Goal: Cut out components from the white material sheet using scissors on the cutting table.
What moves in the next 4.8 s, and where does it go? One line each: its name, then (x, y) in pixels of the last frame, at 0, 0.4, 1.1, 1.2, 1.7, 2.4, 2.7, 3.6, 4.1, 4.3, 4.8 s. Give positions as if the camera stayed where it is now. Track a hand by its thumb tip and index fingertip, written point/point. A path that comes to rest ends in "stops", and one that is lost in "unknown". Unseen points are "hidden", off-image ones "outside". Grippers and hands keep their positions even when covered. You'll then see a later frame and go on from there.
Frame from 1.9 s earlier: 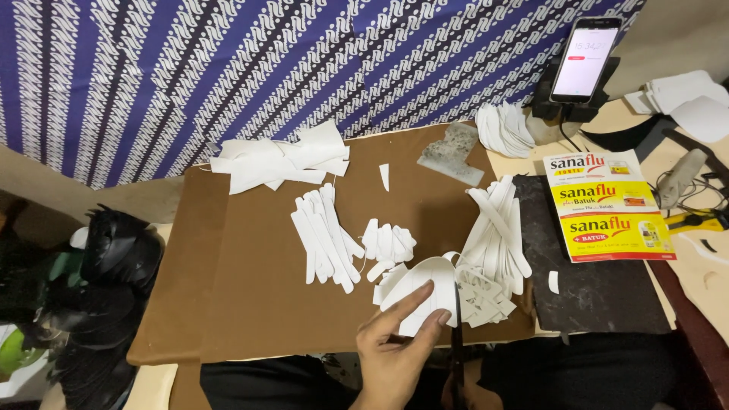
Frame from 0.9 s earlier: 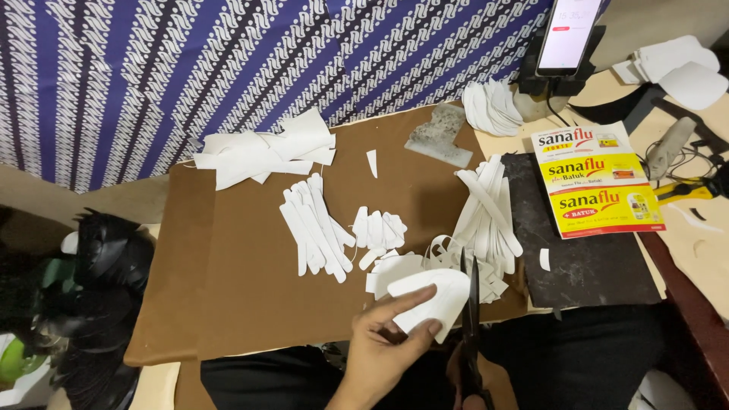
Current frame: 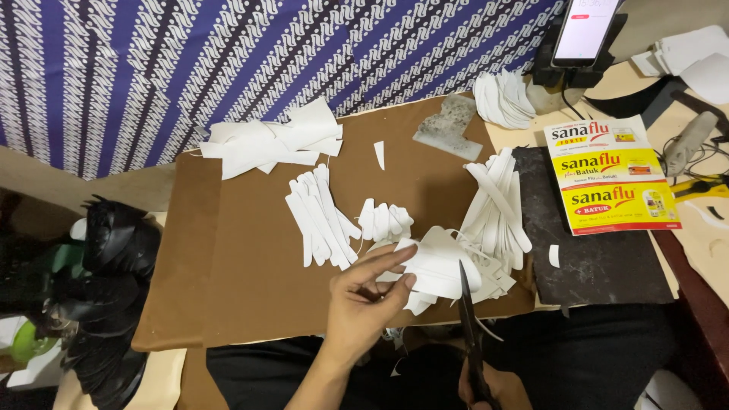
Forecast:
black scissors: (472, 336) (469, 332) (461, 327) (459, 328) (458, 332) (466, 322) (465, 325) (470, 325) (473, 321) (474, 322) (489, 316)
white material piece: (436, 265) (450, 251) (451, 265) (448, 266) (441, 274) (454, 290) (453, 291) (451, 275) (440, 277) (442, 271) (414, 248)
left hand: (412, 279)/(411, 251) (441, 286)/(431, 269) (439, 286)/(427, 260) (437, 285)/(427, 257) (437, 284)/(431, 256) (450, 303)/(451, 274) (453, 282)/(449, 285) (454, 270)/(451, 282) (464, 281)/(462, 287) (465, 279)/(462, 284) (418, 256)/(412, 264)
right hand: (465, 386)/(466, 400) (460, 355)/(450, 394) (447, 360)/(448, 383) (447, 352)/(449, 384) (452, 358)/(455, 387) (461, 329)/(457, 368) (458, 352)/(449, 366) (477, 377)/(460, 382) (483, 368)/(454, 368) (483, 371)/(462, 374) (477, 350)/(484, 351)

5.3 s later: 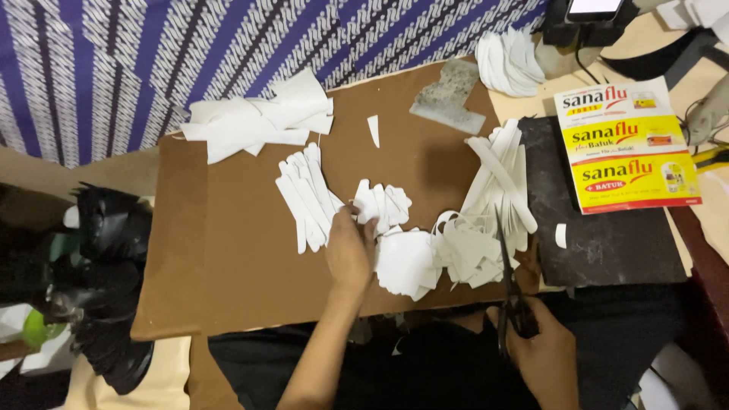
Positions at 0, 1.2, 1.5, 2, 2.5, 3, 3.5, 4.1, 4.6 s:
black scissors: (510, 285) (507, 252) (481, 282) (451, 304) (459, 303) (458, 300) (470, 306) (474, 302) (473, 308)
white material piece: (404, 262) (438, 262) (399, 223) (418, 262) (427, 266) (426, 269) (448, 287) (444, 297) (426, 276)
left hand: (373, 220)/(362, 212) (427, 266)/(419, 239) (404, 244)/(404, 218) (429, 281)/(427, 249) (436, 291)/(432, 263) (435, 290)/(433, 257) (451, 313)/(454, 278) (438, 319)/(452, 293) (404, 291)/(416, 271)
right hand: (492, 312)/(502, 308) (451, 270)/(478, 272) (468, 297)/(454, 309) (447, 318)/(430, 328) (445, 322)/(443, 345) (447, 354)/(440, 326) (457, 335)/(440, 327) (457, 330)/(449, 333) (467, 329)/(467, 364)

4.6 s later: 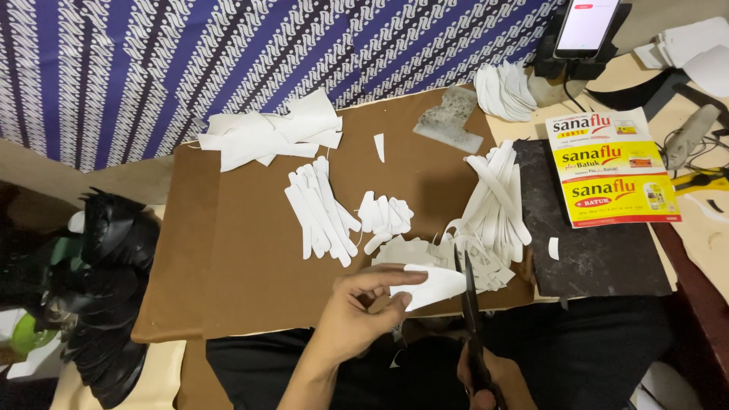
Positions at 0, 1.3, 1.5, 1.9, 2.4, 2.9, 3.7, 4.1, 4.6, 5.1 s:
black scissors: (473, 325) (467, 317) (466, 320) (463, 327) (462, 314) (471, 319) (471, 323) (468, 327) (468, 325) (472, 321)
white material piece: (431, 286) (440, 261) (440, 258) (449, 264) (451, 270) (459, 284) (461, 289) (457, 296) (448, 288) (444, 292)
left hand: (409, 300)/(422, 281) (456, 289)/(442, 269) (449, 286)/(437, 263) (442, 287)/(431, 253) (444, 289)/(438, 257) (456, 309)/(455, 275) (463, 295)/(455, 310) (457, 292)/(449, 306) (451, 284)/(450, 295) (462, 293)/(463, 297)
right hand: (467, 346)/(467, 381) (454, 358)/(441, 340) (450, 355)/(448, 373) (451, 351)/(453, 374) (460, 362)/(471, 368) (463, 344)/(446, 351) (452, 345)/(444, 360) (458, 348)/(448, 367) (454, 364)/(456, 387) (483, 347)/(455, 354)

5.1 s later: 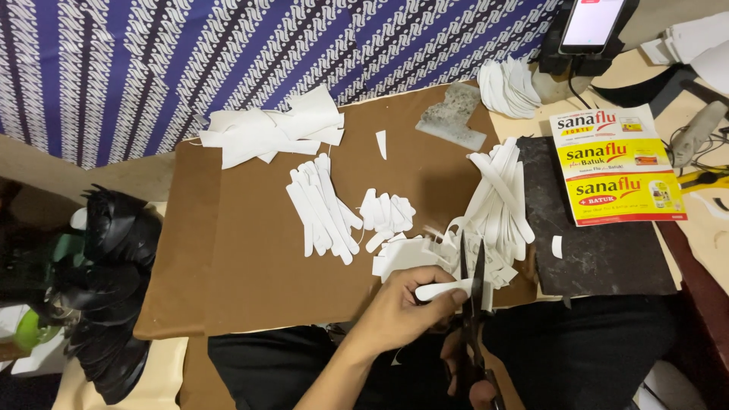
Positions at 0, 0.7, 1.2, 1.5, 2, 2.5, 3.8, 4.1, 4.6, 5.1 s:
black scissors: (472, 319) (479, 312) (493, 320) (509, 309) (520, 317) (477, 282) (453, 335) (459, 332) (456, 331) (463, 328)
white material piece: (444, 290) (452, 260) (383, 242) (375, 231) hidden hidden hidden hidden hidden hidden
white material piece: hidden hidden (408, 286) (408, 286) (413, 276) (417, 294) (404, 289) (407, 290) (413, 294) (424, 303)
left hand: (462, 292)/(463, 296) (463, 270)/(464, 275) (391, 253)/(388, 241) (378, 237)/(362, 233) (400, 254)/(402, 252) (424, 281)/(419, 249) (426, 308)/(413, 282) (426, 308)/(416, 283) (430, 316)/(420, 284) (441, 329)/(435, 292)
right hand: (482, 345)/(455, 351) (496, 369)/(468, 371) (487, 346)/(480, 354) (492, 328)/(491, 340) (497, 342)/(500, 342) (434, 312)/(459, 308) (436, 357)/(433, 370) (450, 370)/(445, 364) (452, 351)/(444, 377) (453, 348)/(449, 380)

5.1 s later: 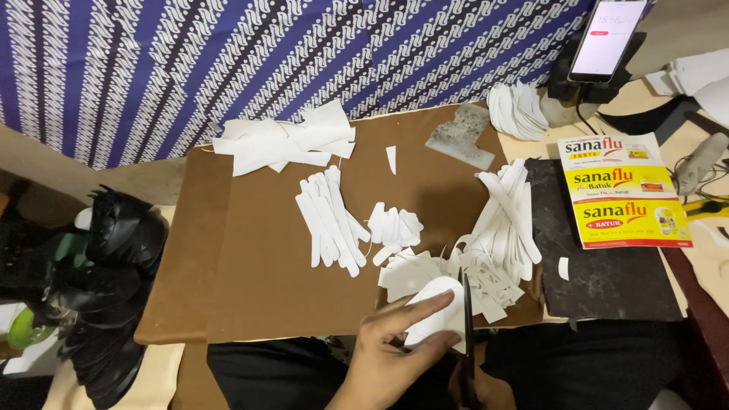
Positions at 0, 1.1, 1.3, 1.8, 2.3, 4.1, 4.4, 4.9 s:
black scissors: (469, 342) (476, 336) (474, 337) (471, 340) (468, 335) (470, 325) (471, 332) (473, 338)
white material piece: (439, 312) (433, 284) (433, 279) (436, 268) (455, 258) (461, 286) (463, 295) (460, 298)
left hand: (455, 338)/(451, 301) (419, 304)/(420, 284) (411, 295)/(414, 272) (412, 271)/(412, 250) (459, 289)/(448, 269) (455, 305)/(450, 261) (464, 290)/(460, 297) (463, 292)/(461, 298)
right hand: (459, 361)/(455, 394) (470, 384)/(469, 404) (466, 368)/(471, 402) (465, 394)/outside (451, 384)/(444, 397) (466, 336)/(456, 363) (467, 355)/(460, 380) (468, 347)/(458, 388)

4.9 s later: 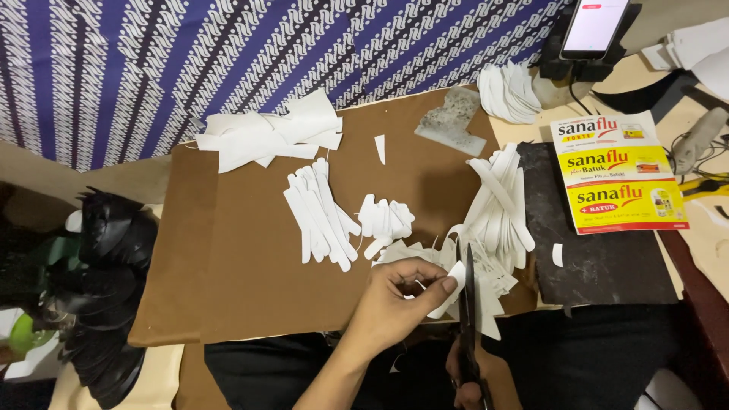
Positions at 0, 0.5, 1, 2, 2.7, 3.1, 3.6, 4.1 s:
black scissors: (468, 325) (469, 324) (474, 326) (483, 329) (507, 314) (502, 313) (503, 314) (460, 337)
white material piece: (451, 287) (448, 278) (443, 286) (406, 251) hidden hidden hidden hidden
white material piece: hidden hidden hidden (414, 281) (414, 281) (420, 260) (432, 245) (412, 237)
left hand: (453, 281)/(452, 287) (449, 271)/(447, 281) (461, 288)/(458, 294) (414, 260)/(412, 259) (428, 276)/(407, 262) (450, 256)/(447, 252) (437, 237)/(441, 230) (419, 234)/(410, 228)
right hand: (463, 333)/(454, 374) (450, 361)/(460, 388) (495, 378)/(451, 373) (475, 366)/(471, 361) (491, 337)/(507, 319) (490, 341)/(510, 333) (487, 340)/(497, 327) (450, 383)/(446, 355)

